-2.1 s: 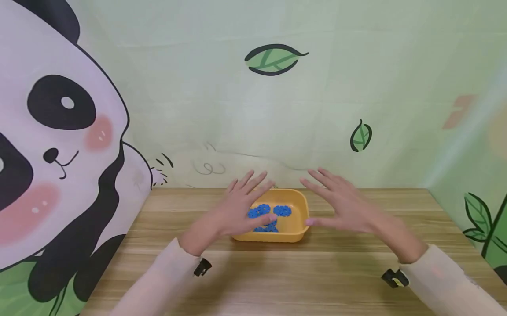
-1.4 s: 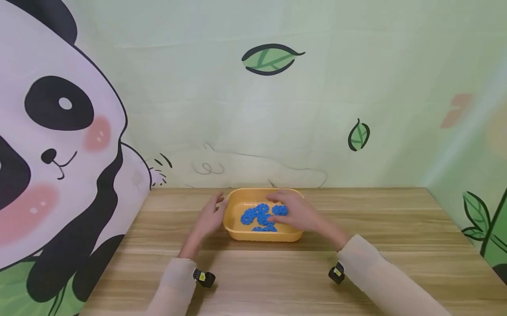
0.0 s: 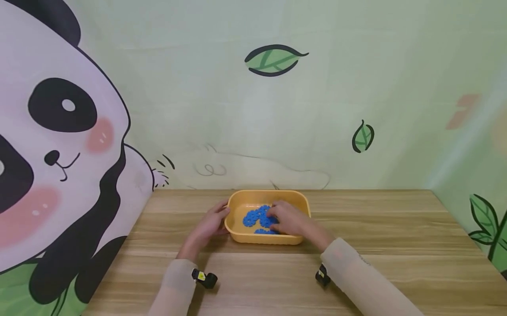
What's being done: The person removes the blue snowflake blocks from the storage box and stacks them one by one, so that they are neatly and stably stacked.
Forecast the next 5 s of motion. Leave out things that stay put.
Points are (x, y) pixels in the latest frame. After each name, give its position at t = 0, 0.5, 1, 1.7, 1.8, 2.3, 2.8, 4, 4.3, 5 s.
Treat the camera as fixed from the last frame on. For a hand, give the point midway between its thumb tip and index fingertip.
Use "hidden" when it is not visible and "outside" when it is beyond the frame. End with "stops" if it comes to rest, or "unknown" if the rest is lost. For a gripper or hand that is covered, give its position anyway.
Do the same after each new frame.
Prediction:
blue snowflake block: (267, 221) (270, 219) (273, 209) (309, 194) (314, 194) (330, 199) (330, 213) stops
right hand: (263, 217) (264, 216) (263, 206) (299, 192) (303, 191) (318, 196) (318, 208) (317, 209) (315, 202) (270, 205)

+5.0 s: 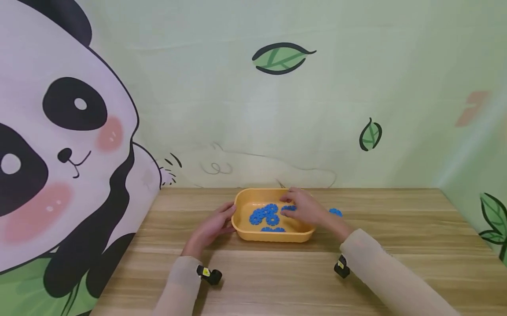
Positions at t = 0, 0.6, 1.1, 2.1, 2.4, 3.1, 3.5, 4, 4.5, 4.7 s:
blue snowflake block: (273, 220) (273, 220) (272, 220) (276, 221) (276, 221) (277, 221) (276, 220) (293, 201) (326, 197) (334, 204)
right hand: (276, 203) (270, 215) (267, 217) (270, 219) (270, 218) (269, 218) (269, 217) (284, 199) (315, 196) (321, 201)

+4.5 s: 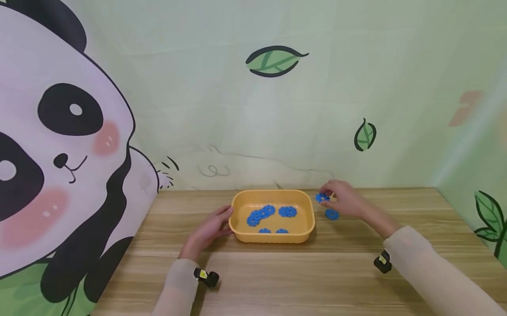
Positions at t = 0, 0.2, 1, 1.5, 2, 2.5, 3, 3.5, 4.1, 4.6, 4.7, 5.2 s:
blue snowflake block: (322, 197) (330, 204) (332, 212) stops
right hand: (311, 196) (318, 201) (320, 209) (320, 210) (320, 210) (309, 197) (272, 204) (264, 209) (265, 211) (263, 211) (263, 211) (252, 212)

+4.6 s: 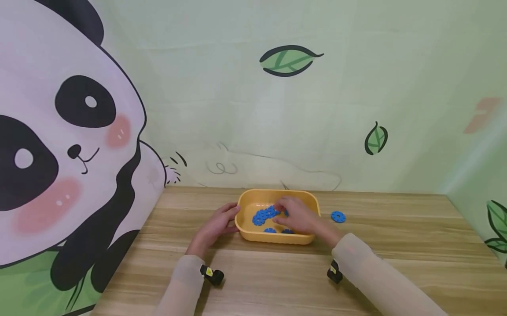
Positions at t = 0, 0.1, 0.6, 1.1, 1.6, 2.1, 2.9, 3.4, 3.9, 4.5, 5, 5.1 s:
right hand: (269, 210) (269, 210) (258, 211) (254, 216) (254, 216) (254, 215) (253, 218) (253, 220) (255, 218) (256, 218) (261, 217) (263, 216)

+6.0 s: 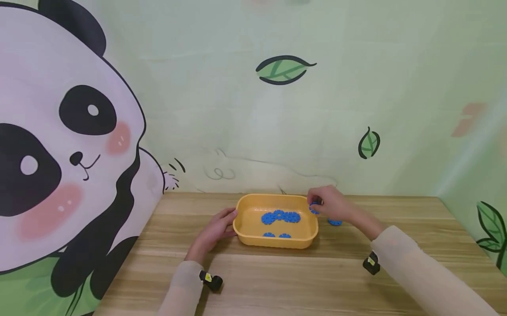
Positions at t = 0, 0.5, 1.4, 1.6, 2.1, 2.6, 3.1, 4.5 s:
blue snowflake block: (316, 208) (335, 214) (335, 218) stops
right hand: (303, 203) (321, 207) (323, 209) (324, 207) (322, 215) stops

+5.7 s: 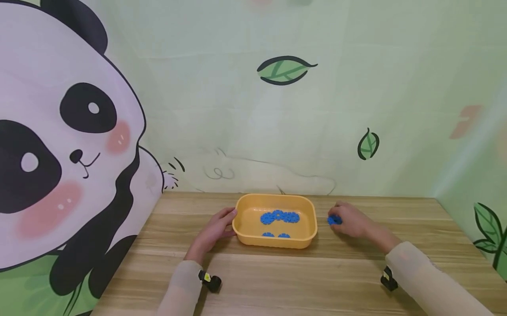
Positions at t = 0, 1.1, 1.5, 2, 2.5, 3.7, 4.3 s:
right hand: (320, 216) (281, 208) (276, 209) (271, 211) stops

